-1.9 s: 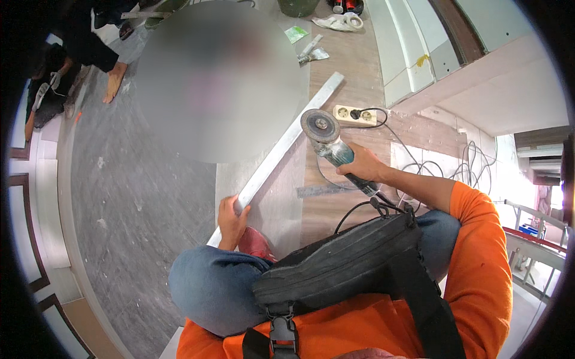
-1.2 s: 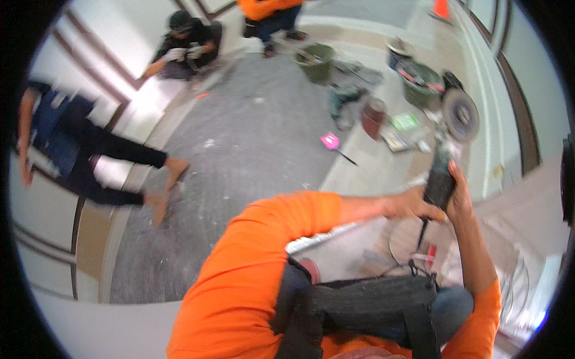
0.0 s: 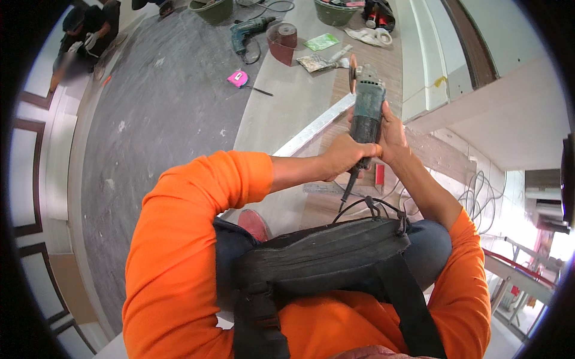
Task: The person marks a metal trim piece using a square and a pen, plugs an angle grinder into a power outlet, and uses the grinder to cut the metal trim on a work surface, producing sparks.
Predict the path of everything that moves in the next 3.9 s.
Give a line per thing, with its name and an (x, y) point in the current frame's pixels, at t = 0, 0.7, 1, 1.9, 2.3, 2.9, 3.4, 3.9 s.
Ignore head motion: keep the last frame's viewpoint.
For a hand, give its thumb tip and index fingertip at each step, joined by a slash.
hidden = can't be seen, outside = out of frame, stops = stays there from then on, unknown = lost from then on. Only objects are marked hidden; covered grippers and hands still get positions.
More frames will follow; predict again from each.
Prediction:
green angle grinder: (367, 109) (367, 106) (381, 120) (348, 140) (350, 141) (335, 148) (333, 146) (333, 144)
long silver metal trim: (301, 141) (301, 141) (301, 141) (271, 162) (262, 151) (269, 166) stops
left hand: (381, 151)/(373, 153) (379, 158)/(359, 152) (274, 176)/(261, 158) (251, 186)/(245, 174) (248, 180)/(240, 165) (263, 187)/(255, 174) stops
right hand: (385, 101)/(357, 104) (358, 113)/(358, 120) (374, 126)/(377, 130) (347, 149)/(347, 141) (347, 151)/(348, 142) (334, 160)/(342, 149) stops

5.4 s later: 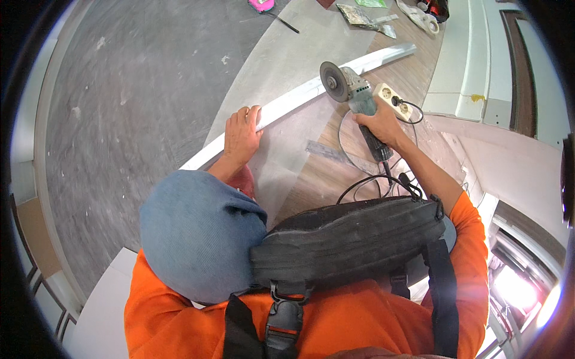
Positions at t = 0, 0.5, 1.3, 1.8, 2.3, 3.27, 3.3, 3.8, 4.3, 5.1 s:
green angle grinder: (361, 101) (357, 115) (353, 110) (353, 110) (351, 105) (358, 117) (358, 117) (356, 113) (353, 107) (362, 112)
left hand: (261, 129)/(256, 109) (261, 136)/(254, 118) (259, 137)/(253, 119) (261, 137)/(253, 120) (261, 136)/(255, 119) (258, 130)/(252, 113) (258, 130)/(252, 113) (257, 131)/(251, 114) (259, 131)/(252, 115) (263, 134)/(258, 115)
right hand: (356, 117)/(365, 104) (353, 130)/(364, 116) (350, 125)/(357, 111) (348, 126)/(358, 108) (347, 121)/(360, 107) (352, 132)/(363, 120) (352, 132)/(363, 119) (350, 128)/(359, 113) (348, 122)/(358, 108) (356, 125)/(366, 114)

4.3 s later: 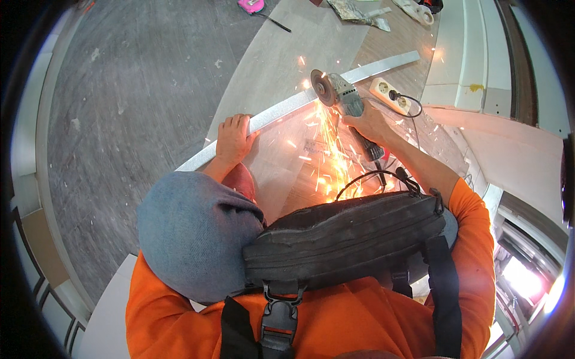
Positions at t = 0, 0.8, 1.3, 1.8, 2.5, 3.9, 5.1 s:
green angle grinder: (350, 104) (359, 108) (359, 116) (359, 114) (358, 112) (354, 107) (367, 128)
long silver metal trim: (272, 114) (276, 115) (277, 115) (276, 115) (277, 116) (247, 112) (191, 110)
left hand: (257, 132)/(249, 117) (261, 135)/(255, 117) (262, 135)/(255, 118) (259, 135)/(252, 118) (262, 135)/(255, 119) (246, 124)/(243, 113) (194, 97)/(182, 116)
right hand: (345, 119)/(355, 104) (354, 122)/(364, 110) (355, 130)/(366, 116) (355, 130)/(361, 114) (354, 128)/(361, 110) (350, 122)/(362, 106) (368, 145)/(373, 131)

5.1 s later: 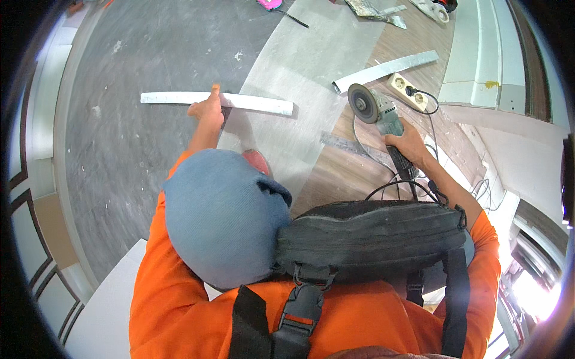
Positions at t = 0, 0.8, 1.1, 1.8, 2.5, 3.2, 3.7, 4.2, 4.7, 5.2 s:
green angle grinder: (388, 124) (376, 134) (369, 131) (367, 132) (365, 130) (363, 127) (361, 126) (362, 129) (361, 129) (374, 125)
long silver metal trim: (218, 100) (244, 86) (244, 82) (245, 83) (244, 82) (245, 82) (245, 82) (245, 81) (246, 84) (241, 85)
left hand: (221, 88)/(209, 105) (236, 69)/(240, 76) (234, 65)/(240, 73) (235, 65)/(242, 74) (236, 63)/(240, 74) (237, 65)/(242, 76) (238, 64)/(243, 76) (238, 64)/(242, 76) (238, 65)/(243, 76) (224, 74)/(237, 77)
right hand: (389, 141)/(395, 128) (375, 150)/(380, 125) (370, 148)/(375, 123) (369, 150)/(373, 125) (366, 151)/(373, 125) (362, 147)/(370, 121) (362, 147)/(370, 119) (362, 148)/(370, 119) (362, 149)/(369, 121) (372, 144)/(377, 121)

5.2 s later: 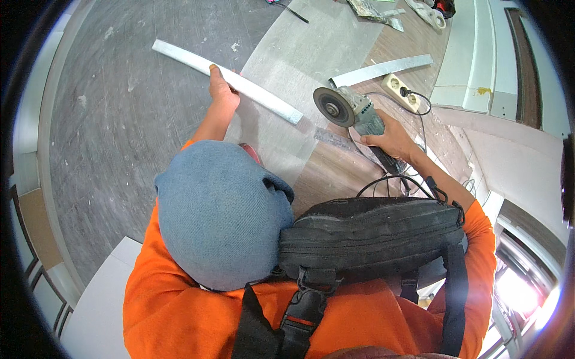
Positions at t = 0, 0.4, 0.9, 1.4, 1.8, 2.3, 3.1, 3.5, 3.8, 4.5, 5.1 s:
green angle grinder: (367, 122) (359, 130) (359, 129) (358, 129) (357, 129) (355, 125) (354, 125) (353, 124) (354, 123) (364, 123) (359, 126)
left hand: (212, 64)/(225, 69) (207, 58)/(226, 66) (205, 58)/(226, 64) (205, 60)/(227, 65) (206, 59)/(227, 66) (208, 59)/(228, 64) (210, 59)/(229, 65) (211, 59)/(230, 66) (211, 59)/(229, 66) (204, 66)/(224, 66) (200, 65)/(224, 64)

